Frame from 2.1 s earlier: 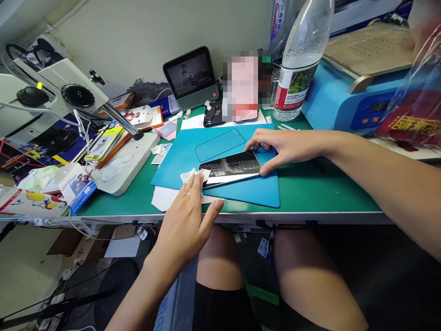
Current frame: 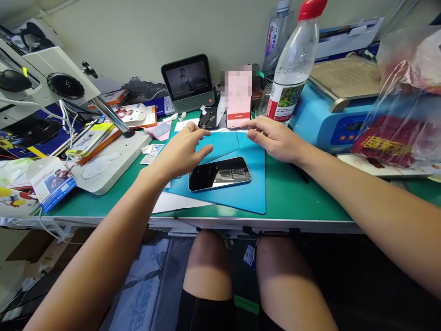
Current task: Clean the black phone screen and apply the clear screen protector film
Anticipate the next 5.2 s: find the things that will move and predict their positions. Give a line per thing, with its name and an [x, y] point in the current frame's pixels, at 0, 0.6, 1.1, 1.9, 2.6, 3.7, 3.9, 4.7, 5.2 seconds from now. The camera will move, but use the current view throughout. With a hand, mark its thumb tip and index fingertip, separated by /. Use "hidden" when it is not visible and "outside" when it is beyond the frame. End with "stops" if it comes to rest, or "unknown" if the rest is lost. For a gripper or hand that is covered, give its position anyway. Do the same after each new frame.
clear screen protector: [220, 144] [225, 147] [222, 156] [216, 168] stops
left hand: [211, 146]/[212, 135] [218, 136]/[219, 151] [216, 159]/[218, 150] [209, 193]/[203, 158] [202, 188]/[197, 166] stops
right hand: [245, 131]/[235, 129] [242, 141]/[240, 146] [238, 147]/[235, 146] [245, 181]/[232, 154] [246, 187]/[231, 158] stops

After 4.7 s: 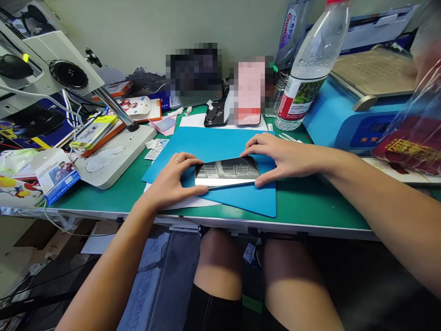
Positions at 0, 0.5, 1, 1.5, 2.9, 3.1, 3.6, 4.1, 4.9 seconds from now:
white cleaning wipe: hidden hidden hidden hidden [173, 167] [175, 169] [208, 173] [259, 164] [196, 167]
left hand: [210, 187]/[205, 165] [209, 187]/[204, 165] [209, 186]/[204, 164] [209, 188]/[205, 163] [173, 161]/[176, 159] [175, 169]/[174, 171] [207, 173]/[206, 177] [248, 162]/[249, 167] [193, 167]/[190, 170]
right hand: [256, 186]/[237, 159] [254, 187]/[237, 158] [254, 187]/[237, 157] [254, 186]/[237, 156] [256, 157]/[239, 158] [261, 149]/[239, 158] [263, 146]/[240, 157] [271, 145]/[244, 159] [265, 138]/[240, 154]

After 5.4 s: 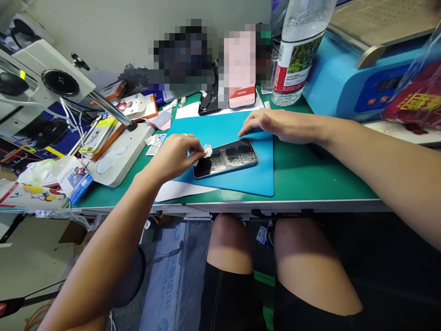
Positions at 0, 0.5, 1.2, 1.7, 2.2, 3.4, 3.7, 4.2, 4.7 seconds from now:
white cleaning wipe: [207, 151] [196, 155] [248, 140] [200, 153] [223, 146] [235, 157] [239, 156] [243, 149] [242, 151]
left hand: [203, 155]/[202, 158] [196, 157]/[193, 162] [241, 140]/[240, 144] [197, 153]/[196, 156] [219, 146]/[218, 149] [229, 160]/[230, 164] [230, 158]/[230, 160] [235, 153]/[236, 156] [239, 153]/[234, 156]

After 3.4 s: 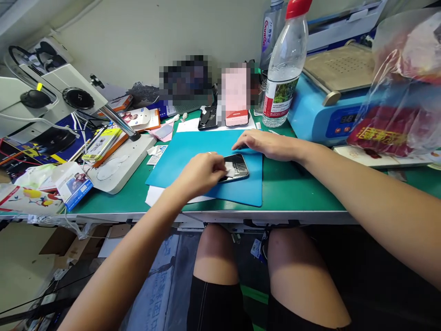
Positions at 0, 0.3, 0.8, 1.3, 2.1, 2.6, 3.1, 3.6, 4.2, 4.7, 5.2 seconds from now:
white cleaning wipe: [229, 169] [233, 168] [236, 163] [235, 165] [245, 168] [238, 168] [233, 167] [238, 173] [229, 164] [235, 171] [232, 159]
left hand: [224, 171]/[225, 175] [224, 169]/[225, 172] [229, 165]/[230, 168] [233, 166]/[229, 168] [243, 170]/[239, 173] [235, 167]/[230, 169] [235, 169]/[230, 172] [236, 182]/[236, 180] [227, 166]/[228, 170] [231, 171]/[231, 176] [230, 164]/[230, 168]

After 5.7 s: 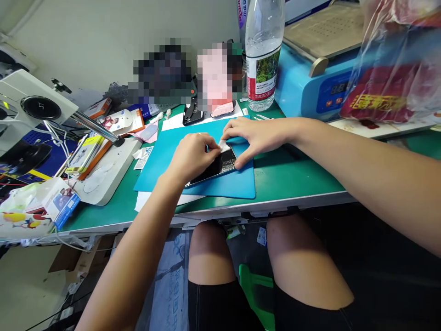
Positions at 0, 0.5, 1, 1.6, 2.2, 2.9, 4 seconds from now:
white cleaning wipe: [223, 146] [220, 146] [189, 173] [240, 147] [179, 156] [183, 153] [184, 152]
clear screen protector: [214, 166] [214, 166] [214, 166] [214, 166] [214, 166] [214, 166] [202, 165]
left hand: [217, 150]/[219, 154] [215, 151]/[215, 156] [185, 177]/[185, 184] [232, 149]/[231, 156] [176, 157]/[176, 160] [191, 179]/[185, 153] [185, 185]/[178, 166]
right hand: [235, 170]/[220, 147] [234, 170]/[220, 146] [234, 169]/[219, 146] [233, 170]/[219, 146] [233, 165]/[221, 146] [195, 167]/[192, 159] [177, 159]/[178, 165]

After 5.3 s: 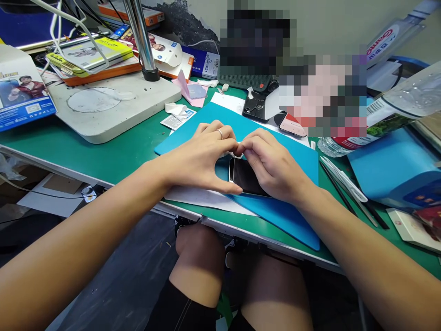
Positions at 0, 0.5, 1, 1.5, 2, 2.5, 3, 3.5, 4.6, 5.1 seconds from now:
white cleaning wipe: [237, 147] [237, 147] [235, 149] [225, 150] [224, 144] [225, 147] [232, 169] [297, 191] [273, 192] [297, 192]
clear screen protector: [252, 175] [264, 162] [272, 164] [274, 155] [271, 163] [277, 156] [282, 155] [284, 157] [298, 161] [291, 158]
left hand: [241, 194]/[237, 161] [254, 160]/[239, 163] [248, 145]/[240, 159] [233, 150]/[230, 150] [226, 143]/[227, 146] [229, 147]/[229, 150] [239, 175]/[238, 172] [363, 267]/[314, 191] [309, 240]/[282, 189] [318, 234]/[304, 190]
right hand: [246, 149]/[237, 159] [310, 143]/[284, 147] [321, 164]/[313, 175] [316, 146]/[303, 156] [284, 192]/[274, 144] [292, 175]/[280, 146] [304, 157]/[291, 144] [304, 156]/[286, 149] [376, 147]/[299, 151] [358, 139]/[305, 124]

